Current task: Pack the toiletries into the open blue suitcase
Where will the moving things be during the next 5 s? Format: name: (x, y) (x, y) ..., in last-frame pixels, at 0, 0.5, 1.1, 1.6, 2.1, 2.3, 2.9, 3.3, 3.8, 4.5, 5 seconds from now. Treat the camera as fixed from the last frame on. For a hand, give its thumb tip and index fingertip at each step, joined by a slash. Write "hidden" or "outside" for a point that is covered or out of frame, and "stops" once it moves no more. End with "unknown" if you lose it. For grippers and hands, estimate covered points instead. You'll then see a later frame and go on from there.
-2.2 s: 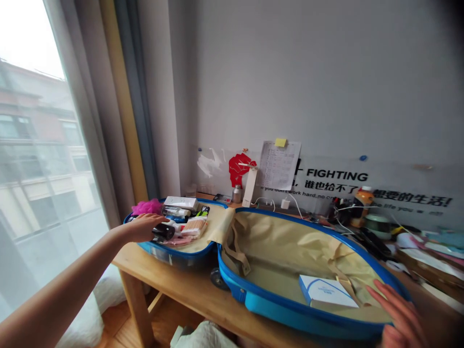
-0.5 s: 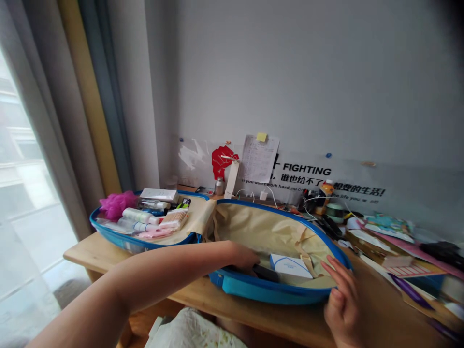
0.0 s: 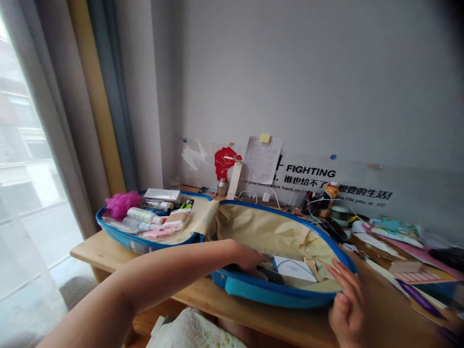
long white printed box: (163, 195) (157, 193) (164, 192) (232, 184) (262, 239) (262, 240) (266, 247) (268, 251) (258, 252) (259, 257) (263, 259)
left hand: (263, 284)/(267, 263) (187, 198)/(185, 190) (180, 197)/(180, 191) (244, 196)/(248, 170) (272, 251)/(277, 223) (273, 255)/(278, 225) (279, 258)/(282, 230) (281, 265)/(282, 239) (227, 266)/(220, 253) (243, 258)/(240, 239) (259, 271)/(271, 244)

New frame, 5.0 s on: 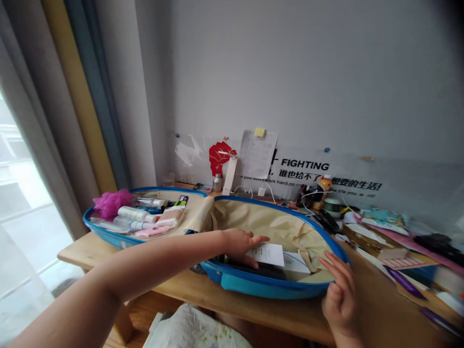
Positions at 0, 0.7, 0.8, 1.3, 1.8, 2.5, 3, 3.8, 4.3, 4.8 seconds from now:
long white printed box: (258, 253) (257, 253) (256, 253) (257, 253) (249, 248) stops
white bottle with green label: (136, 214) (136, 214) (136, 214) (136, 214) (136, 214) (142, 214) (143, 215) (239, 232) stops
left hand: (255, 265)/(267, 238) (252, 258)/(262, 245) (251, 258)/(259, 244) (250, 272)/(245, 258) (231, 225)/(228, 222) (131, 215)/(142, 210) (134, 217)/(144, 210) (231, 234)/(235, 228) (226, 232)/(236, 230) (236, 221)/(239, 218)

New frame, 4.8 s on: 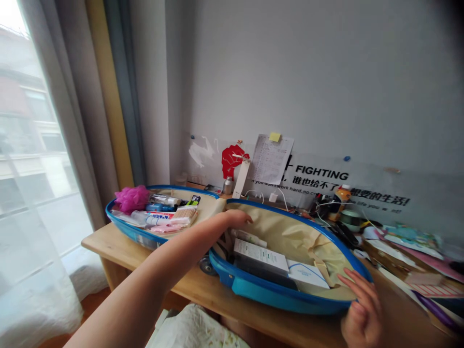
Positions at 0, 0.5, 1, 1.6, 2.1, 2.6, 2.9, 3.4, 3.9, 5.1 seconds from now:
clear bottle with white cap: (165, 200) (165, 200) (164, 193) (216, 179) (248, 209) (248, 215) (247, 219) (248, 224) (252, 231) (249, 230)
left hand: (246, 225)/(250, 223) (167, 202)/(167, 194) (165, 204)/(166, 197) (220, 184)/(218, 178) (251, 210)/(249, 211) unknown

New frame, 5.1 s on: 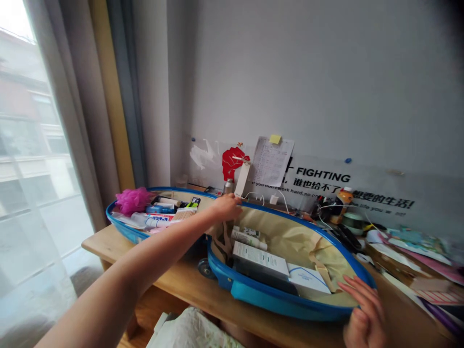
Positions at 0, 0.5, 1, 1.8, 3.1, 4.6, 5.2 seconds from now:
pack of cotton swabs: (184, 215) (186, 214) (208, 195) hidden hidden (312, 280) (312, 280)
left hand: (240, 213)/(238, 204) (197, 216)/(182, 206) (211, 207)/(209, 196) unknown

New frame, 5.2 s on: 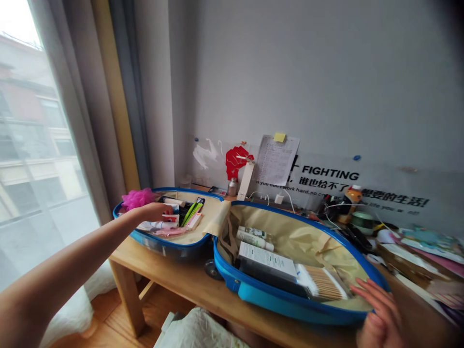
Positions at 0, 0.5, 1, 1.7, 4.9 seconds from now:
toothpaste tube: (167, 217) (165, 216) (165, 197) (236, 204) (298, 246)
left hand: (169, 221)/(170, 218) (164, 220)/(165, 218) (169, 190)/(166, 191) (241, 203)/(241, 206) (167, 211)/(164, 206)

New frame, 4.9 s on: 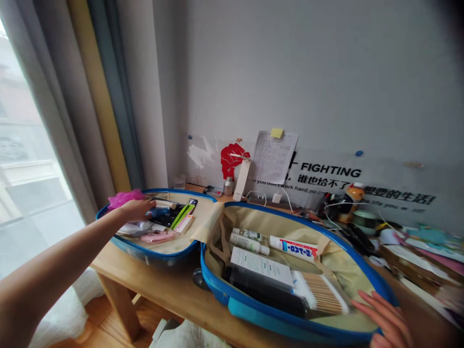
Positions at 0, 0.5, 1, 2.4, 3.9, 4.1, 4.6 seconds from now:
small blue bottle: (150, 210) (255, 209) (288, 255) (293, 258) stops
small cream-white tube: (164, 204) (164, 204) (164, 204) (164, 204) (160, 192) (183, 182) (257, 246)
left hand: (156, 214)/(153, 209) (240, 217)/(242, 203) (289, 262)/(285, 248) (165, 203)/(164, 198) (168, 198)/(167, 195) (175, 182)/(178, 179) (253, 240)/(250, 235)

